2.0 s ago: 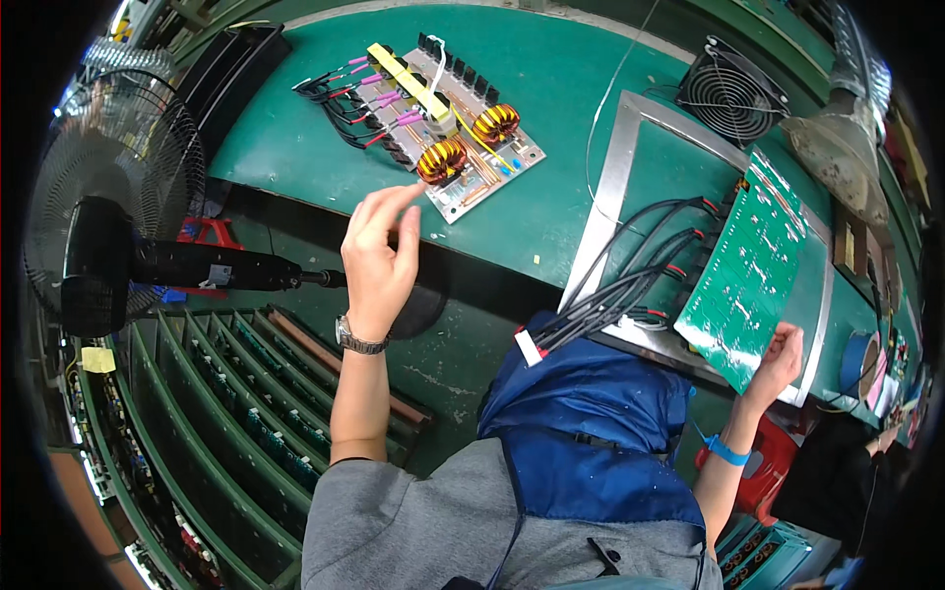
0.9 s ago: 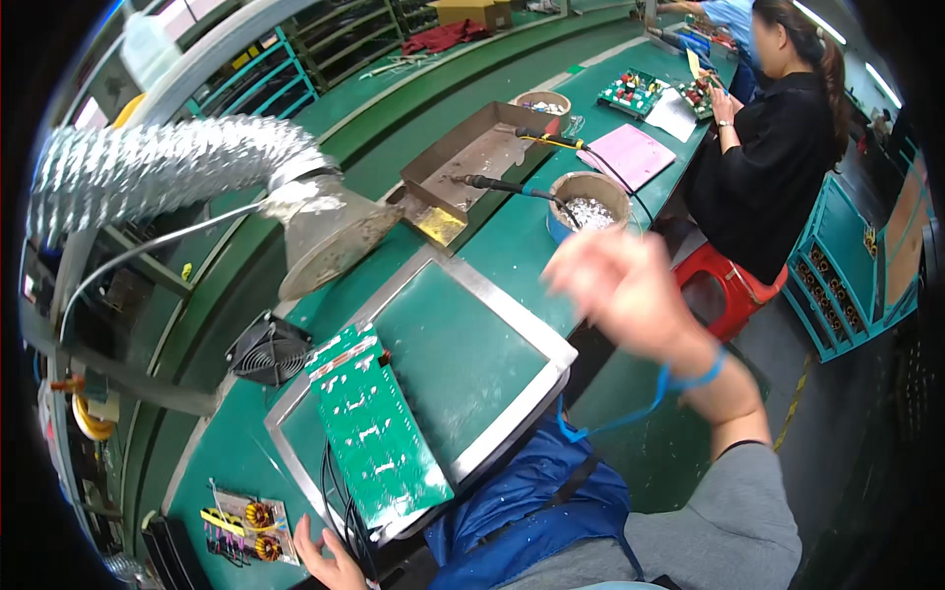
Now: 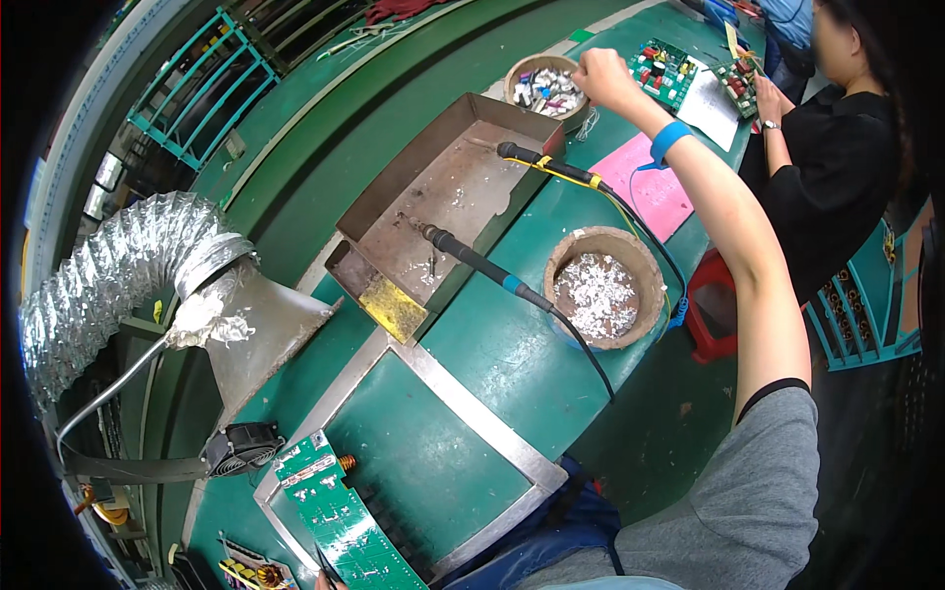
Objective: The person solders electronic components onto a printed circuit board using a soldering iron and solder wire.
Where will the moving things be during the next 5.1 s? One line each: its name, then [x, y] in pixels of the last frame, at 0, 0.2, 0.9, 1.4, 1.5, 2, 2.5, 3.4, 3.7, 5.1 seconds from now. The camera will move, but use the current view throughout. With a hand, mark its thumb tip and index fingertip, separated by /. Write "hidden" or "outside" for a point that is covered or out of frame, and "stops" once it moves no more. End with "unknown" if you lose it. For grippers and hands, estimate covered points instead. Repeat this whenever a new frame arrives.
cardboard bowl of mixed components: [546, 91] [596, 66] [530, 419] [483, 447] [487, 435] stops
flat black component: hidden hidden [495, 482] [452, 477] [460, 465] [460, 465] [460, 465] [460, 465] [460, 465] hidden
right hand: [581, 74]/[589, 76] [633, 50]/[640, 51] [597, 363]/[597, 340] [525, 434]/[516, 429] [523, 437]/[512, 431] [533, 438]/[515, 436] [546, 454]/[530, 456] [534, 454]/[510, 447] [534, 457]/[507, 442] [551, 435]/[536, 413]

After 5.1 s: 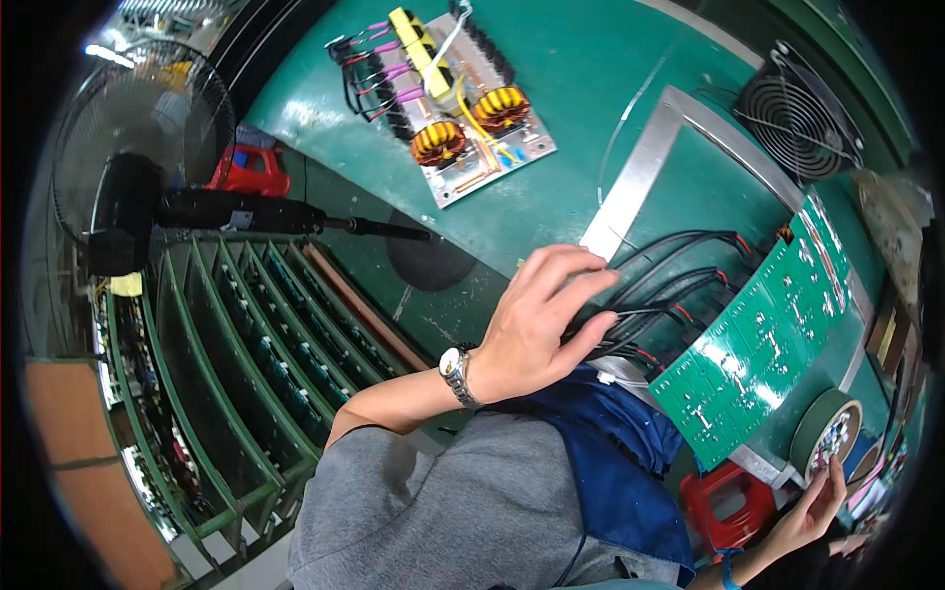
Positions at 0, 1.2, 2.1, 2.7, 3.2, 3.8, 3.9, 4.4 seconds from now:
left hand: [604, 317]/[612, 275] [574, 291]/[589, 272] [559, 274]/[560, 257] [557, 270]/[551, 250] [553, 268]/[548, 251] [551, 272]/[544, 254] unknown
right hand: [823, 478]/[834, 463] [814, 499]/[817, 486] [819, 445]/[835, 433] [814, 452]/[831, 441] [823, 430]/[834, 425] [820, 444]/[831, 441] [821, 441]/[834, 437] [818, 457]/[823, 457]

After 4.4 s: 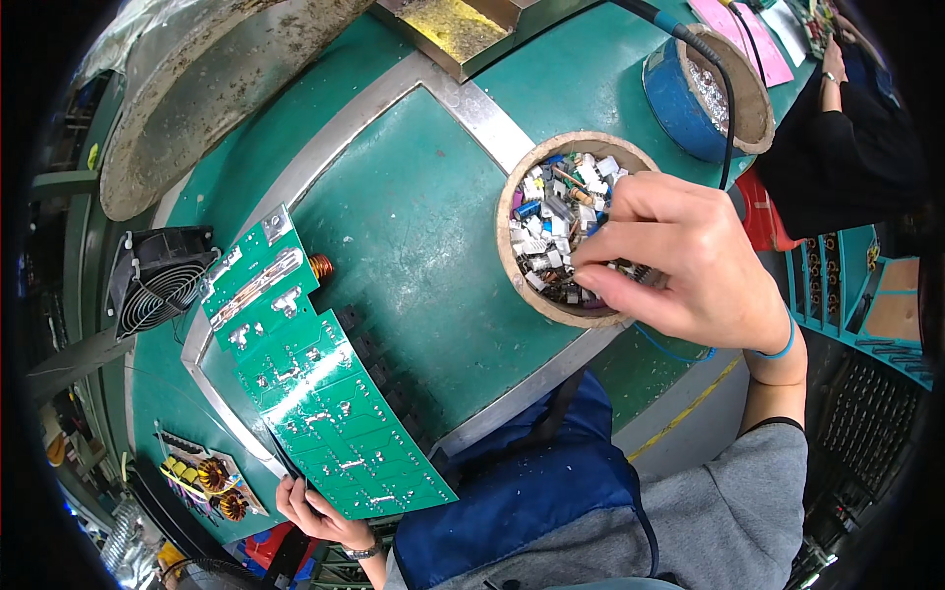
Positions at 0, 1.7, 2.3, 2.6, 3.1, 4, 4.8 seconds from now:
small white connector: hidden hidden [577, 259] [592, 324] [551, 497] [421, 509] [363, 491]
left hand: [304, 493]/[301, 481] [306, 492]/[302, 481] [308, 489]/[300, 475] [307, 486]/[299, 474] [325, 492]/[310, 486] [315, 507]/[304, 500] [310, 517]/[297, 512]
right hand: [601, 266]/[610, 248] [589, 249]/[573, 229] [591, 266]/[593, 241] [602, 328]/[602, 308] [539, 488]/[529, 494] [438, 509]/[400, 504] [369, 501]/[361, 483]

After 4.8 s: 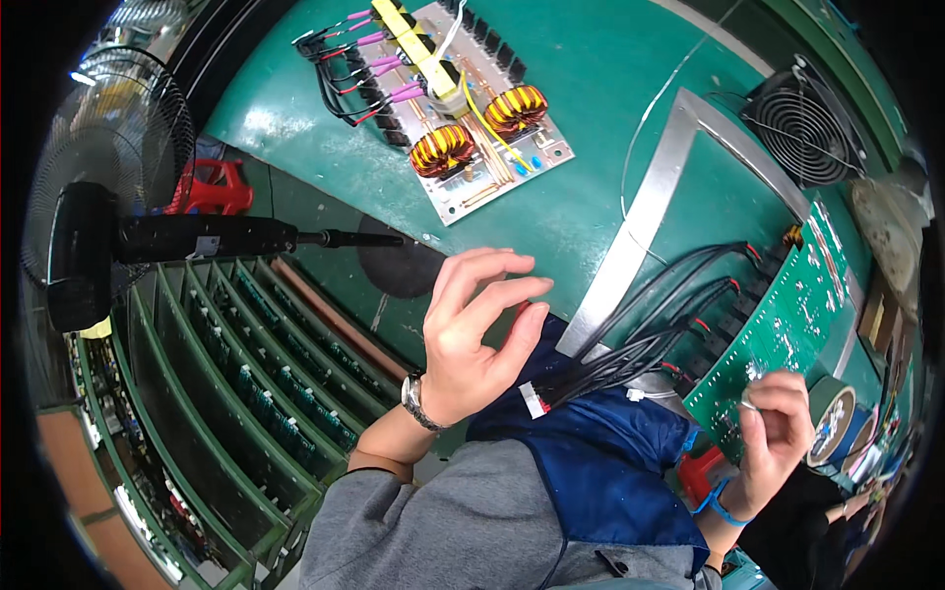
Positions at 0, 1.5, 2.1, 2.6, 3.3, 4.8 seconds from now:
green circuit board with black cables: [777, 327] [777, 327] [777, 327] [777, 327] [777, 327] [758, 318]
small white connector: hidden hidden hidden [840, 431] [832, 440] [801, 381]
left hand: [534, 309]/[541, 288] [603, 258]/[603, 253] [605, 254]/[600, 252] [606, 254]/[600, 254] [615, 256]/[607, 253] [814, 189]/[798, 203]
right hand: [741, 413]/[755, 397] [837, 441]/[845, 435] [830, 422]/[841, 415] [836, 434]/[848, 427] [824, 445]/[848, 433] [803, 384]/[804, 368]

